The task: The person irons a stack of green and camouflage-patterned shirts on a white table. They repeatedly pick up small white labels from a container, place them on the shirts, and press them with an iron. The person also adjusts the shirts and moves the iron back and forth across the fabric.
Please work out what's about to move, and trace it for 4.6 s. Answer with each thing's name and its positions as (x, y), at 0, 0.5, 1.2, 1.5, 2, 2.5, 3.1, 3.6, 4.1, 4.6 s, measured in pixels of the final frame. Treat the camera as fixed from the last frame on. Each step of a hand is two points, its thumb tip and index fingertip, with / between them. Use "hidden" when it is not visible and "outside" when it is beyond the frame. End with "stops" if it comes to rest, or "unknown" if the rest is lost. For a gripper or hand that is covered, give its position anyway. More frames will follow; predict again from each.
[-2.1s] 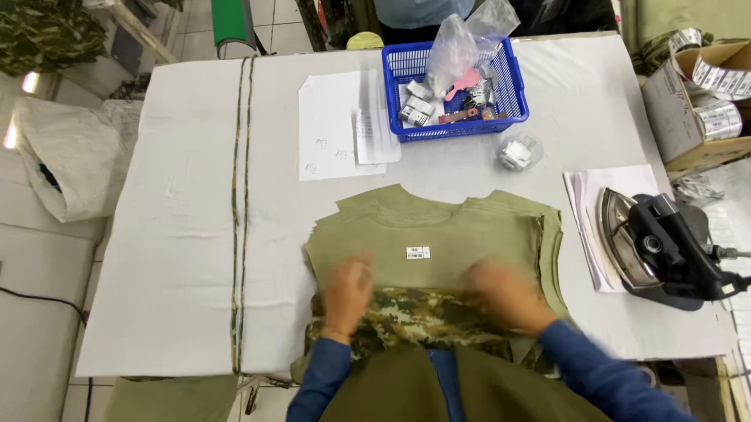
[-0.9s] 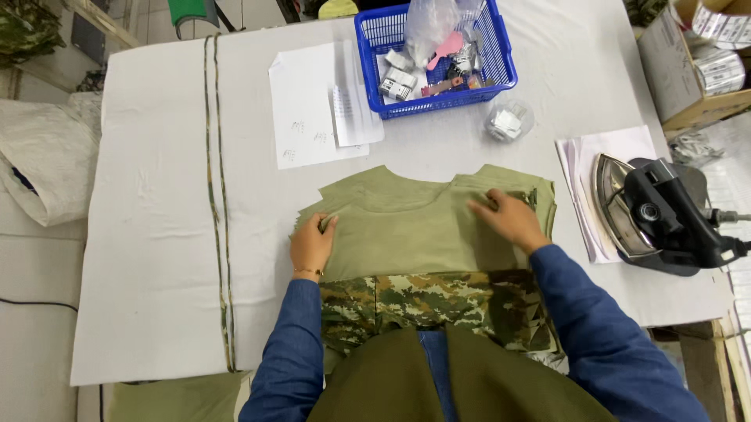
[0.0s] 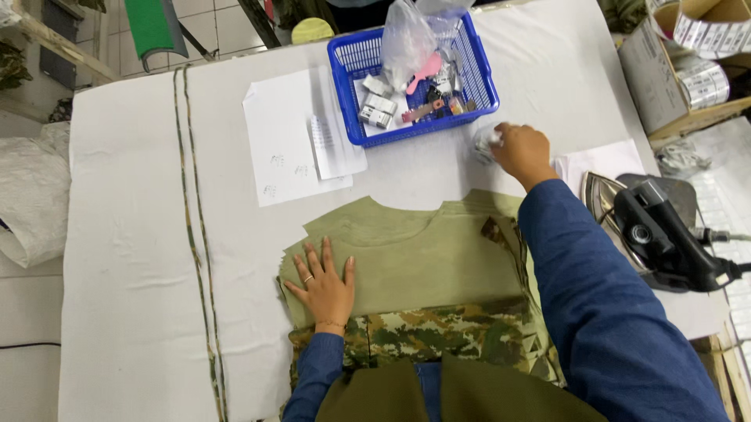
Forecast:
black and steel iron: (651, 234) (651, 234) (651, 234) (651, 234) (651, 234) (651, 234) (484, 239) (528, 235) (649, 238) (649, 238)
small white printed label: hidden (419, 245) (400, 275) stops
left hand: (351, 260)/(325, 241) (404, 267)/(407, 257) (391, 280)/(382, 277) (382, 276)/(344, 254) (386, 280)/(348, 251) (354, 269)/(325, 255) (291, 274)/(286, 257) (290, 276)/(287, 259) (354, 303)/(351, 292) (385, 336)/(388, 333)
right hand: (495, 148)/(499, 133) (431, 249)/(425, 243) (405, 281)/(404, 268) (411, 275)/(424, 259) (410, 275)/(426, 258) (542, 227)/(561, 205) (447, 267)/(450, 247) (497, 230)/(510, 233) (504, 262)/(521, 231) (426, 360)/(425, 342)

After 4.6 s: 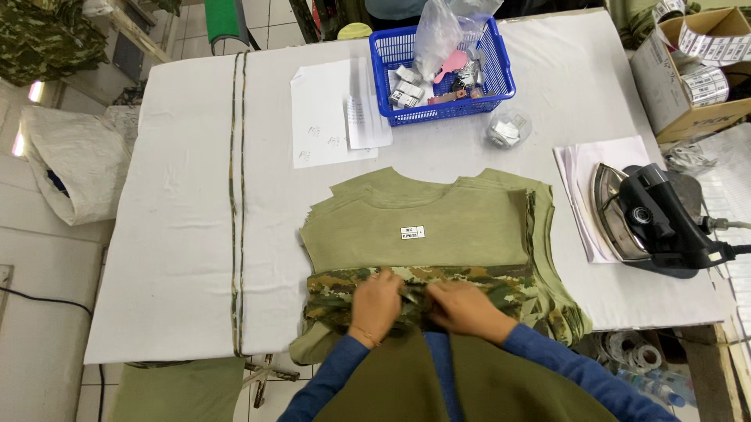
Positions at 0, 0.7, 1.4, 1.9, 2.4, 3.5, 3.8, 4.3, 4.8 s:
green and camouflage shirt panel: (413, 302) (420, 255) stops
small white printed label: hidden hidden hidden hidden (516, 124) (468, 172) (420, 238) (412, 230) (412, 229)
left hand: (395, 292)/(397, 290) (348, 215)/(337, 219) (372, 223)/(359, 204) (366, 218)/(347, 200) (366, 217)/(347, 200) (373, 223)/(360, 208) (415, 247)/(408, 259) (402, 235)/(366, 208) (401, 236)/(367, 209)
right hand: (431, 316)/(432, 300) (494, 211)/(496, 207) (486, 180)/(487, 160) (509, 135)/(517, 130) (504, 137)/(522, 122) (455, 179)/(457, 163) (415, 238)/(424, 232) (419, 234)/(440, 227) (420, 234)/(441, 227)

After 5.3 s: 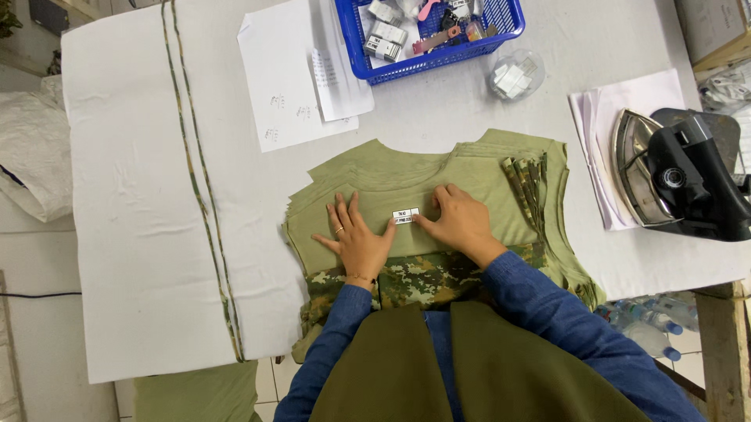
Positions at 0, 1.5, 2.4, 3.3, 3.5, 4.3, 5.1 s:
black and steel iron: (679, 176) (648, 173) (677, 182) stops
green and camouflage shirt panel: hidden hidden (420, 276) (420, 239) stops
left hand: (392, 221)/(355, 194) (299, 220)/(290, 202) (382, 285)/(389, 276) (338, 187)/(316, 176) (397, 238)/(393, 207) (355, 205)/(330, 183) (357, 220)/(331, 197)
right hand: (416, 220)/(438, 211) (614, 138)/(649, 133) (452, 293)/(455, 276) (512, 182)/(520, 148) (459, 203)/(459, 182) (473, 209)/(469, 201) (530, 70)/(530, 61)

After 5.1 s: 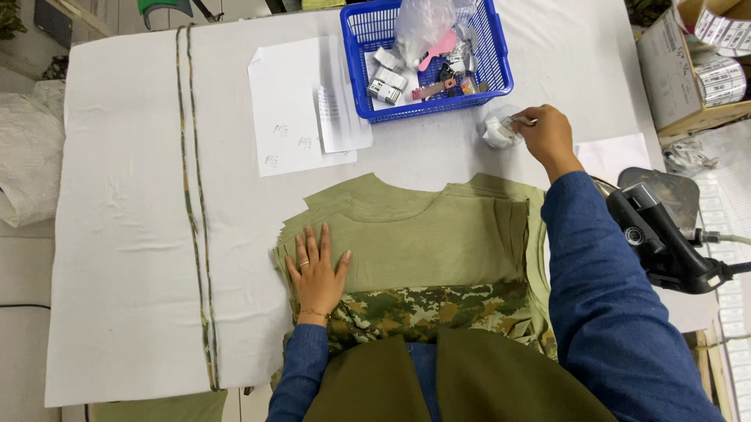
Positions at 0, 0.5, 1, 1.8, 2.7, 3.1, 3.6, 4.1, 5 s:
black and steel iron: (651, 237) (651, 237) (651, 237) (651, 237) (633, 220) (568, 225) (439, 237) (634, 226) (640, 229)
small white printed label: (507, 123) (513, 123) (469, 164) (395, 250) stops
left hand: (348, 252)/(324, 227) (349, 252)/(325, 227) (350, 252)/(326, 227) (387, 253)/(344, 219) (308, 241)/(285, 225) (298, 244)/(292, 240) (294, 243)/(290, 241) (298, 249)/(287, 232) (343, 312)/(338, 302)
right hand: (516, 125)/(516, 117) (515, 117)/(516, 110) (484, 167)/(478, 159) (409, 251)/(420, 229) (629, 177)/(665, 168) (534, 215)/(554, 196) (392, 265)/(404, 234) (613, 187)/(644, 195) (496, 293)/(487, 278)

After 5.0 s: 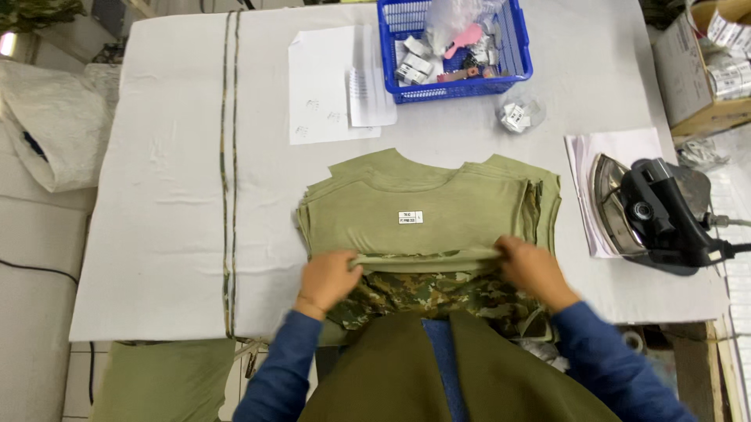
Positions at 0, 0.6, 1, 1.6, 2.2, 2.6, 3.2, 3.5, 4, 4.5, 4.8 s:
black and steel iron: (654, 213) (654, 213) (654, 213) (654, 213) (654, 213) (654, 213) (654, 213) (654, 213) (654, 213) (652, 208) (547, 189)
green and camouflage shirt panel: (425, 270) (422, 244) (421, 239) stops
small white printed label: hidden hidden hidden hidden (428, 228) (430, 214) (416, 215) stops
left hand: (360, 267)/(355, 261) (353, 219)/(337, 228) (337, 179)/(333, 182) (381, 205)/(366, 181) (405, 217)/(399, 202) (414, 226)/(382, 192) (404, 220)/(366, 183) (403, 222)/(365, 184) (405, 218)/(377, 184) (329, 205)/(309, 188) (325, 204)/(311, 189)
right hand: (507, 265)/(499, 251) (494, 195)/(499, 188) (512, 183)/(511, 175) (514, 125)/(526, 114) (421, 229)/(428, 224) (436, 218)/(460, 202) (428, 222)/(453, 206) (427, 221)/(450, 207) (426, 218)/(451, 207) (630, 179)/(667, 173) (520, 183)/(531, 170)

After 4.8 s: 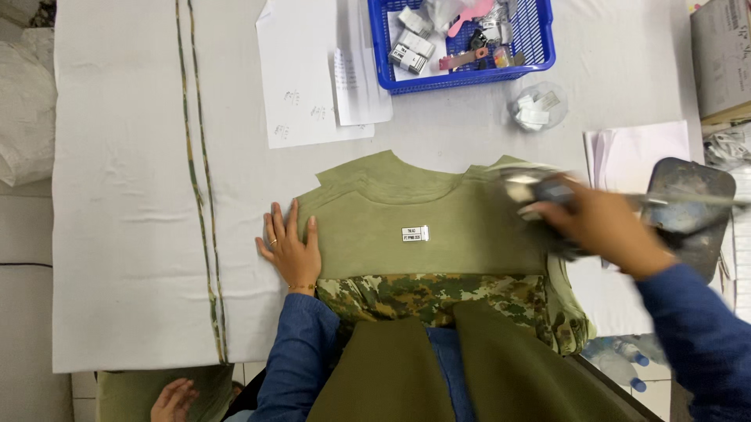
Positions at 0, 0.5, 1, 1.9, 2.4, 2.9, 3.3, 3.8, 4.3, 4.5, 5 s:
black and steel iron: (566, 215) (502, 228) (686, 224) (687, 231) stops
green and camouflage shirt panel: hidden hidden hidden (427, 291) (416, 259) stops
small white printed label: hidden hidden hidden hidden hidden hidden hidden (534, 108) (443, 201) (427, 243) (416, 230)
left hand: (313, 221)/(295, 202) (307, 223)/(296, 205) (307, 226)/(294, 208) (415, 296)/(411, 283) (337, 222)/(331, 221) (339, 193)/(339, 191) (399, 254)/(396, 221) (365, 216)/(347, 186) (405, 223)/(405, 210) (423, 243)/(419, 252) (403, 240)/(369, 205)
right hand: (536, 209)/(547, 187) (449, 239)/(466, 210) (668, 186)/(734, 183) (442, 275)/(443, 276) (495, 207)/(502, 201) (520, 206)/(526, 190) (526, 132)/(529, 130) (536, 118)/(542, 105) (449, 203)/(449, 192) (434, 246)/(432, 231) (424, 233)/(437, 219)

